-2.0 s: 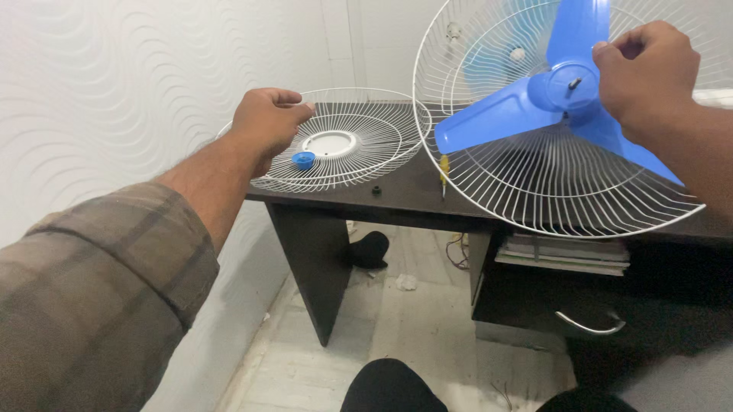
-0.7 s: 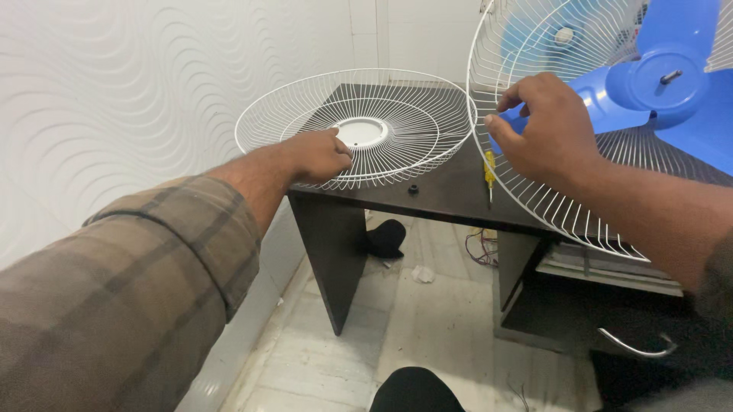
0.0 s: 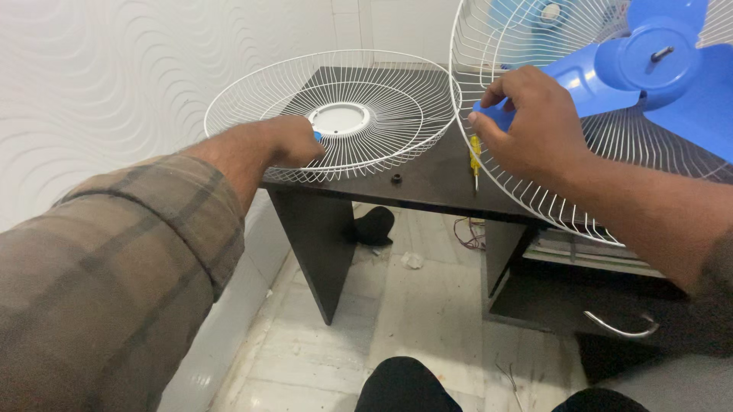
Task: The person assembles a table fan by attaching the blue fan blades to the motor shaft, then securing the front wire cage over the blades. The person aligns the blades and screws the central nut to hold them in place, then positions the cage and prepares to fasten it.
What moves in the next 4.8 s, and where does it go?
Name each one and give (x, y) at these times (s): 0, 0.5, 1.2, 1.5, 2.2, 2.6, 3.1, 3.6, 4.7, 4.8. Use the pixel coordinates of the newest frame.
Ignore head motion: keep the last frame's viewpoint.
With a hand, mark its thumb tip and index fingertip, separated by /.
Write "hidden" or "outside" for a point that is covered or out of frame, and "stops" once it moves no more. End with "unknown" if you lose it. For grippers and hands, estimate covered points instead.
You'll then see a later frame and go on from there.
blue blade lock nut: (316, 136) (392, 63) (553, 87) (601, 75) (613, 66) (612, 67) (619, 63) (620, 64) (616, 64) (615, 66)
blue three-blade fan rotor: (657, 62) (652, 66) (546, 70) (556, 85) (592, 79) (593, 78) (597, 77) (597, 78) (589, 77) (590, 78)
left hand: (318, 152)/(304, 153) (396, 85)/(389, 67) (542, 98)/(541, 89) (506, 123)/(507, 70) (485, 144)/(476, 98) (481, 144)/(477, 92) (485, 143)/(480, 93) (483, 145)/(478, 94) (456, 134)/(457, 88) (458, 134)/(460, 88)
right hand: (475, 120)/(493, 110) (480, 122)/(499, 102) (536, 109)/(550, 72) (589, 91)/(612, 65) (609, 82)/(612, 46) (610, 79)/(609, 49) (606, 85)/(634, 35) (612, 86)/(646, 38) (615, 82)/(643, 20) (616, 77)/(621, 43)

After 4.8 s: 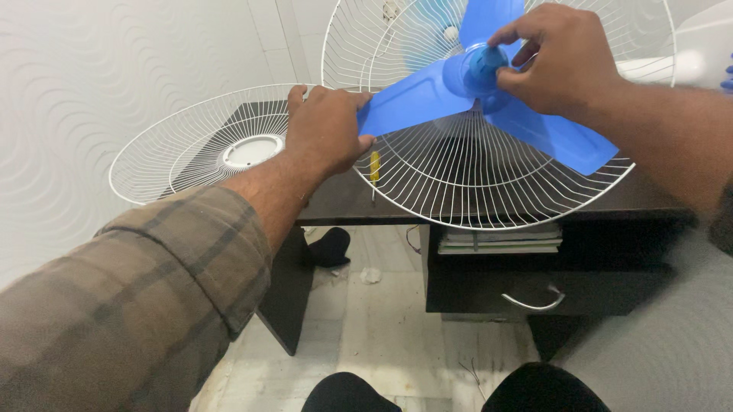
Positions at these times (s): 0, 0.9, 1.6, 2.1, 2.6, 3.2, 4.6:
right hand: (499, 73)/(495, 42) (488, 76)/(493, 41) (491, 73)/(494, 39) (492, 75)/(491, 49) (493, 77)/(492, 45) (496, 73)/(503, 42) (475, 114)/(495, 41)

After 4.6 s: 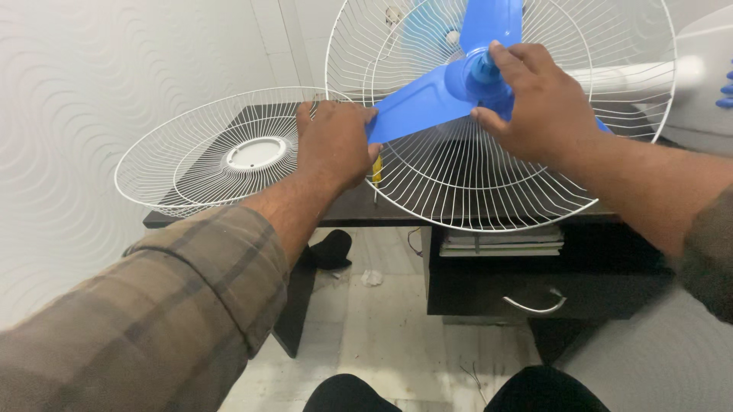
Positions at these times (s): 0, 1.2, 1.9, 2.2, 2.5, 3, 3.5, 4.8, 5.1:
left hand: (380, 150)/(374, 114) (379, 162)/(373, 129) stops
right hand: (480, 117)/(500, 46) (491, 135)/(488, 65) (499, 128)/(488, 78) (494, 130)/(482, 80) (496, 121)/(485, 79) (502, 115)/(494, 82) (504, 119)/(485, 82) (498, 123)/(484, 86) (507, 116)/(496, 90)

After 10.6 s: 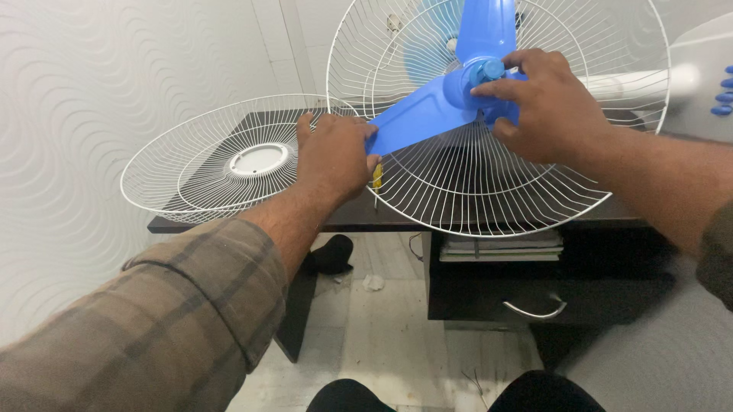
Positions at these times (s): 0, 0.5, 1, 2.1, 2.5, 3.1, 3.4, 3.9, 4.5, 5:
blue blade lock nut: (488, 72) (486, 77) (480, 78) (483, 75) (485, 77) (478, 83) stops
left hand: (376, 162)/(370, 135) (377, 165)/(375, 131) (381, 176)/(384, 153) (382, 171)/(385, 148) (381, 170)/(384, 143) (371, 163)/(351, 108) (370, 165)/(333, 109) (373, 167)/(348, 108) (424, 173)/(418, 116) (368, 164)/(350, 109)
right hand: (501, 126)/(483, 93) (503, 128)/(495, 94) (502, 124)/(491, 92) (494, 124)/(475, 89) (495, 125)/(477, 101) (564, 117)/(570, 85) (620, 108)/(677, 70) (631, 121)/(599, 155) (640, 115)/(588, 162) (589, 91)/(621, 63)

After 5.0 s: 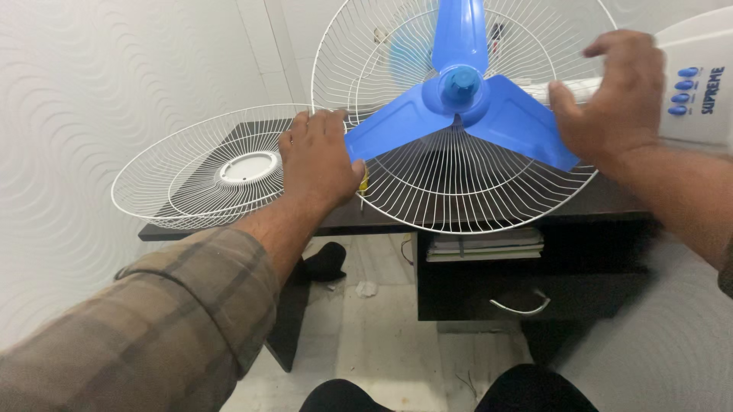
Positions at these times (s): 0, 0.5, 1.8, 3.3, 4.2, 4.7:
left hand: (357, 165)/(338, 112) (372, 180)/(364, 157) (371, 180)/(371, 154) (368, 176)/(363, 143) stops
right hand: (564, 90)/(592, 63) (487, 126)/(473, 90) (483, 121)/(468, 104) (483, 133)/(465, 101) (485, 128)/(472, 103) (486, 129)/(474, 95)

